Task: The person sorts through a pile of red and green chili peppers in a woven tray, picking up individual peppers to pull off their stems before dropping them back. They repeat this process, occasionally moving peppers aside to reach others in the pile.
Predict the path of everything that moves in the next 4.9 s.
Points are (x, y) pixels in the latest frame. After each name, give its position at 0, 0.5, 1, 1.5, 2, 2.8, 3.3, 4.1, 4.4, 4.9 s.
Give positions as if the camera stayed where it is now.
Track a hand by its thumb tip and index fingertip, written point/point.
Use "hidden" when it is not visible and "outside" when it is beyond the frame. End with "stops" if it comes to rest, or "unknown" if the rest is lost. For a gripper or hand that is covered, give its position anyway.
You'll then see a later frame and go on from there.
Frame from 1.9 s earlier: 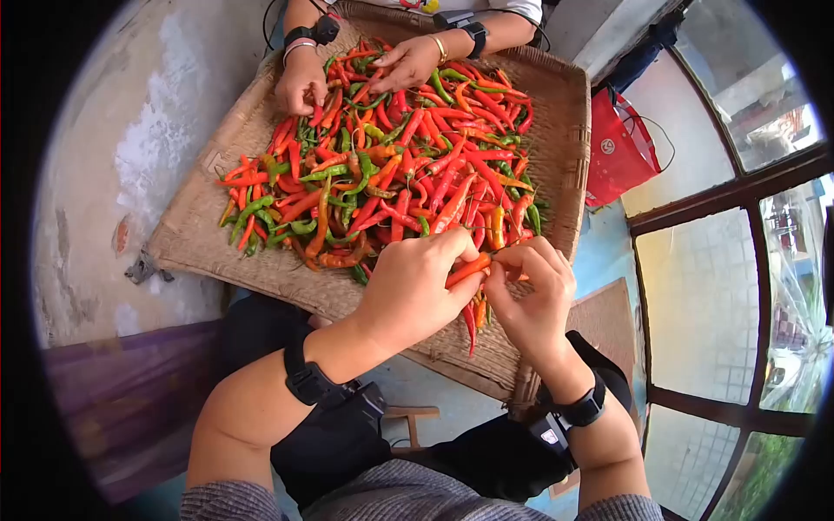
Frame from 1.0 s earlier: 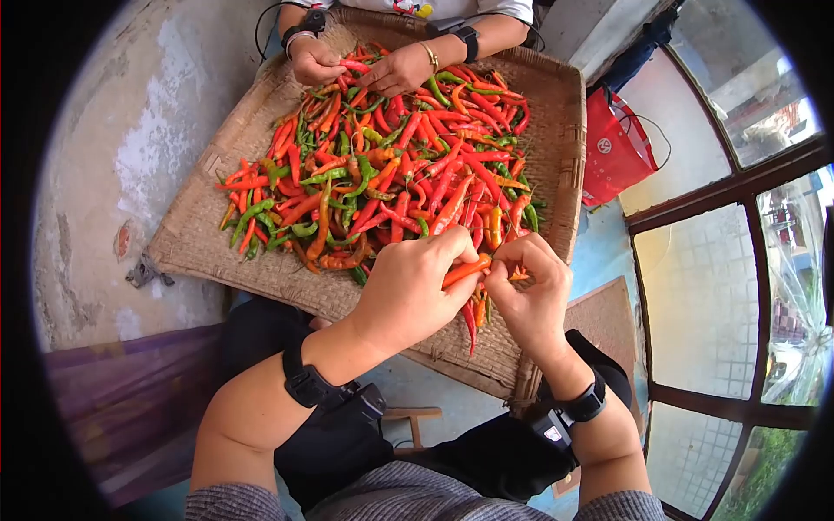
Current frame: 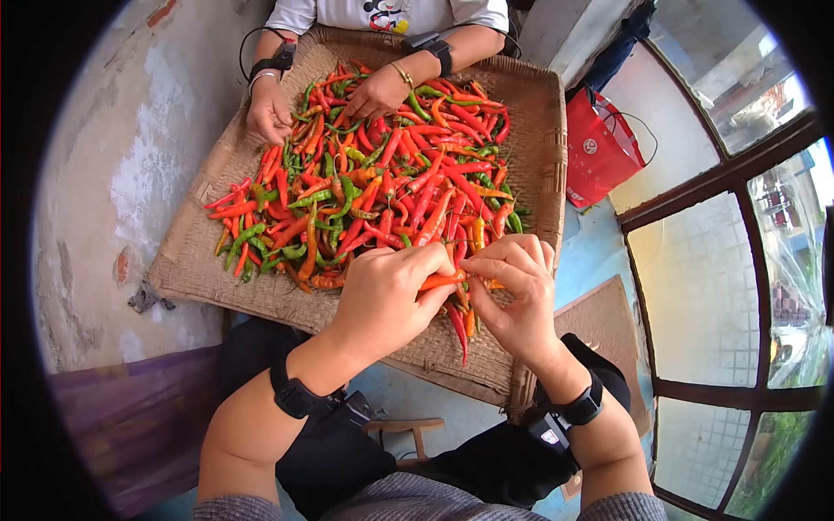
orange-red chili pepper: (433, 281) (435, 288) (443, 288) (447, 290) (438, 289) (444, 284) (435, 292) (425, 288) (426, 287) (391, 259)
left hand: (452, 282)/(441, 273) (446, 291)/(438, 279) (443, 291)/(437, 284) (445, 290)/(439, 285) (442, 287)/(435, 279) (454, 289)/(455, 281) (449, 297)/(443, 282) (437, 288)/(433, 276) (439, 289)/(433, 277) (404, 219)/(414, 220)
right hand: (478, 279)/(471, 264) (473, 283)/(467, 271) (471, 284)/(466, 271) (480, 279)/(478, 274) (475, 283)/(475, 278) (483, 275)/(486, 264) (481, 278)/(479, 272) (458, 284)/(459, 265) (465, 276)/(462, 266) (492, 259)/(493, 229)

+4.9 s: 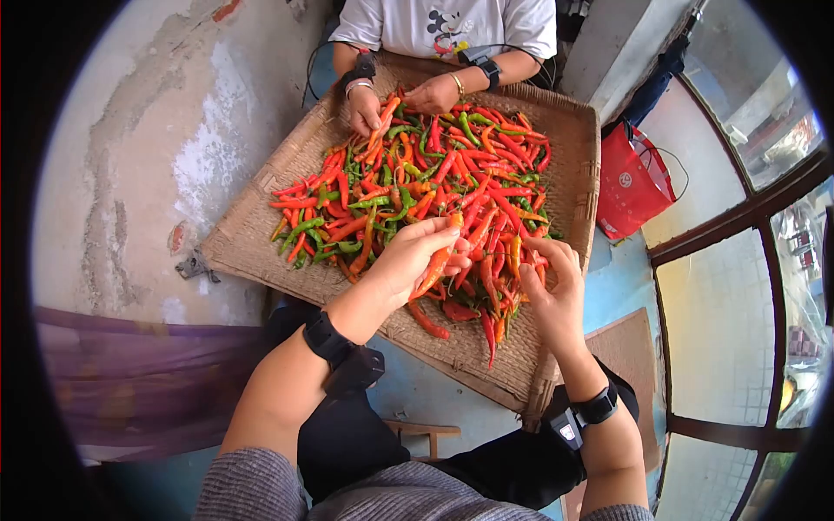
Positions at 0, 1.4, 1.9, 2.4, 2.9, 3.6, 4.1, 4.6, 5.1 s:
orange-red chili pepper: (439, 260) (410, 269) (397, 270) (431, 281) (473, 282) (477, 288) (474, 299) stops
left hand: (454, 228)/(462, 230) (437, 248)/(449, 230) (421, 250)/(431, 233) (452, 277)/(468, 248) (479, 287)/(486, 271) (485, 295)/(488, 280) (482, 309)/(481, 294) stops
right hand: (525, 268)/(528, 243) (627, 284)/(624, 272) unknown

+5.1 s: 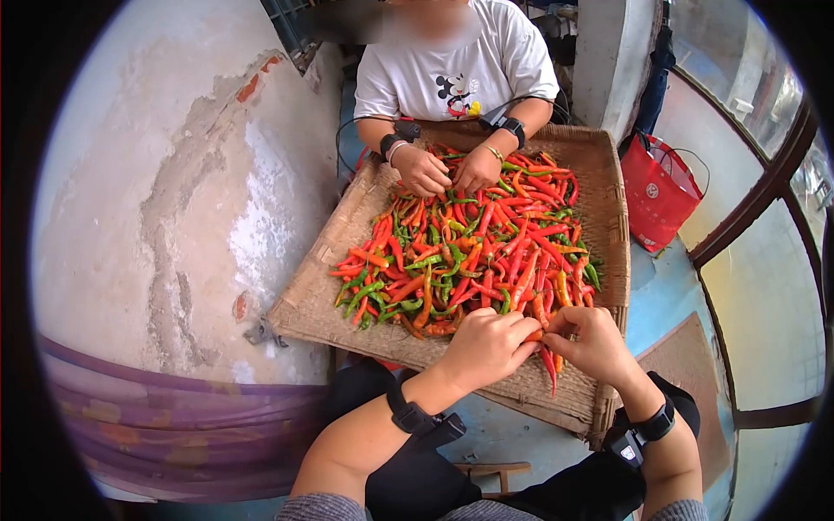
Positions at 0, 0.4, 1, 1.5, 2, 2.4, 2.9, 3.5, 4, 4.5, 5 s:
orange-red chili pepper: (532, 336) (529, 335) (518, 356) (531, 332) (535, 371) (524, 363) (462, 328) (322, 393) (442, 400) (499, 368) (490, 362)
left hand: (534, 347)/(535, 329) (532, 345)/(532, 326) (536, 343)/(544, 321) (549, 307)/(537, 271) (554, 351)/(559, 329) (544, 332)/(552, 319) (481, 296)/(493, 276) (323, 364)/(330, 338) (471, 383)/(480, 345) (532, 358)/(531, 324) (516, 339)/(520, 313)
right hand: (550, 339)/(555, 333) (550, 331)/(548, 320) (553, 328)/(550, 317) (570, 320)/(593, 269) (577, 334)/(579, 302) (562, 336)/(559, 319) (647, 256)/(647, 237) (803, 239)/(794, 230) (628, 367)/(615, 358) (575, 364)/(560, 355) (738, 343)/(757, 323)

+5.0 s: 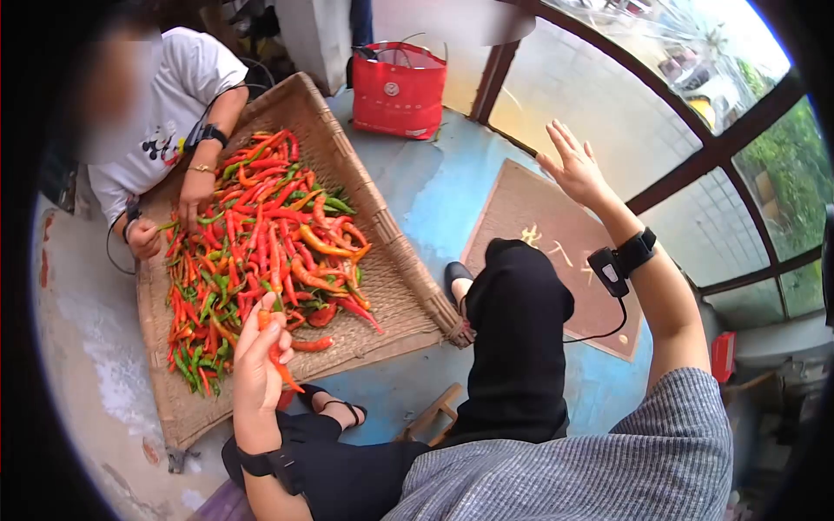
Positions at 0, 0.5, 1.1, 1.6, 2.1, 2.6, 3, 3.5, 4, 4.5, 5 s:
orange-red chili pepper: (275, 354) (281, 339) (282, 342) (286, 332) (285, 332) (293, 333) (294, 332) (288, 335) stops
left hand: (272, 322)/(272, 294) (278, 306)/(280, 281) (284, 311)/(281, 287) (290, 300)/(289, 279) (289, 301)/(286, 277) (292, 302)/(292, 280) (295, 299)/(296, 275) (287, 303)/(290, 279) stops
right hand: (540, 157)/(552, 127) (562, 192)/(573, 161) (531, 239)/(533, 217) (513, 228)/(511, 226) (502, 239)/(497, 236) (520, 196)/(522, 175) (537, 231)/(538, 231) (528, 220)/(529, 220) (525, 211)/(521, 200) (515, 180)/(515, 139) (513, 191)/(513, 188)

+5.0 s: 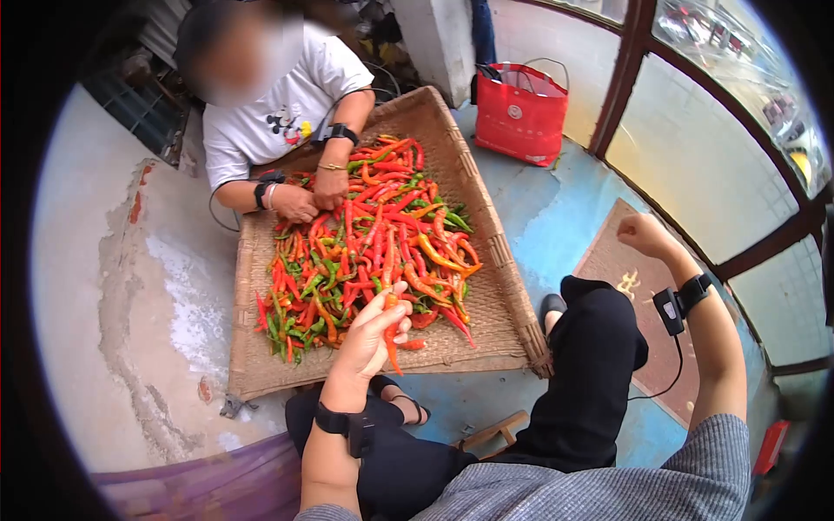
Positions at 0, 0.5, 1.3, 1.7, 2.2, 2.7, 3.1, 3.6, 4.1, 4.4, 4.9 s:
orange-red chili pepper: (390, 333) (386, 341) (352, 322) (394, 303) (398, 287) (404, 280) (409, 288) (384, 307) (393, 279) (402, 273) (393, 289)
left hand: (400, 306)/(405, 285) (393, 314)/(400, 290) (353, 287)/(357, 271) (398, 299)/(403, 270) (405, 288)/(384, 246) (409, 284)/(389, 240) (415, 293)/(396, 248) (394, 308)/(376, 265) (395, 278)/(391, 257) (403, 268)/(409, 256) (391, 284)/(400, 277)
right hand: (621, 238)/(621, 234) (607, 348)/(626, 351) (305, 169)/(302, 188) (426, 278)/(423, 284) (413, 283)/(415, 282) (418, 270)/(422, 274) (427, 280)/(432, 279) (403, 293)/(408, 288) (413, 269)/(419, 265) (424, 256)/(426, 253) (416, 263)/(421, 259)

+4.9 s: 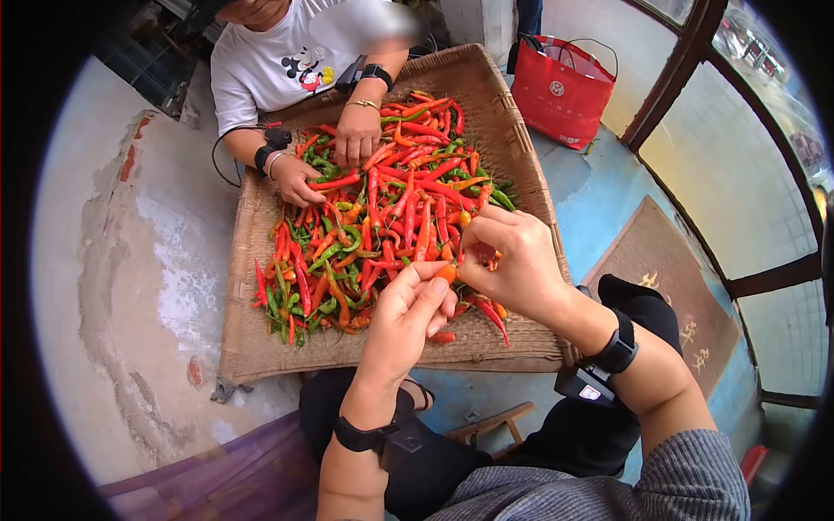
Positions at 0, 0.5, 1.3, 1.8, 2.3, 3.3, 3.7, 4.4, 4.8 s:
orange-red chili pepper: (440, 283) (424, 318) (433, 294) (428, 345) (438, 334) (427, 341) (428, 328) (445, 303) (441, 309)
left hand: (440, 278)/(448, 267) (425, 286)/(437, 274) (439, 292)/(436, 282) (425, 299)/(451, 296) (429, 289)/(454, 287) (434, 291)/(451, 295) (438, 290)/(452, 289) (449, 292)/(452, 283) (442, 294)/(453, 290)
right hand: (473, 253)/(481, 250) (472, 275)/(457, 272) (454, 286)/(460, 283) (463, 282)/(463, 280) (472, 275)/(450, 281) (446, 282)/(448, 287) (448, 280)/(459, 281) (460, 280)/(471, 281) (463, 277)/(470, 279)

